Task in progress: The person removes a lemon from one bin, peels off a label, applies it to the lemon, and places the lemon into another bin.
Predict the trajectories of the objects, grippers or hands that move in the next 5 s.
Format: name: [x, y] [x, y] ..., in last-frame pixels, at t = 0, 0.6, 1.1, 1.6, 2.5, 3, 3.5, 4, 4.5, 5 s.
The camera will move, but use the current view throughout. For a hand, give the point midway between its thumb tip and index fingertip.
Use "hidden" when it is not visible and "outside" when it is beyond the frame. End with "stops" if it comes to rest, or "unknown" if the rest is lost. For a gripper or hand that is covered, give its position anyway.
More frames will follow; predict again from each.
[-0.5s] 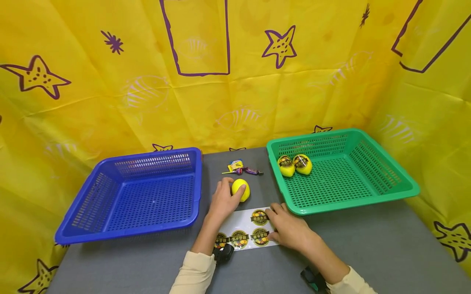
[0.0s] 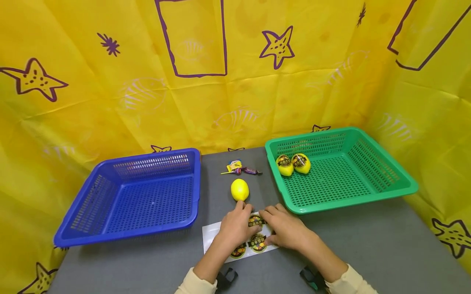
yellow lemon: [240, 189] [240, 189] [239, 190] [238, 189] [239, 190] [241, 191] [242, 190] [241, 199] [297, 170] [295, 188]
round black and gold label: [255, 221] [255, 219] [233, 185] [237, 183] [239, 185] [241, 186] [242, 185] [243, 196] [301, 168] [295, 185]
left hand: [254, 221] [255, 221] [233, 181] [235, 179] [234, 183] [235, 186] [233, 187] [230, 186] [205, 175] [207, 177]
right hand: [260, 230] [260, 231] [246, 198] [239, 186] [241, 184] [240, 183] [243, 180] [235, 196] [292, 171] [293, 184]

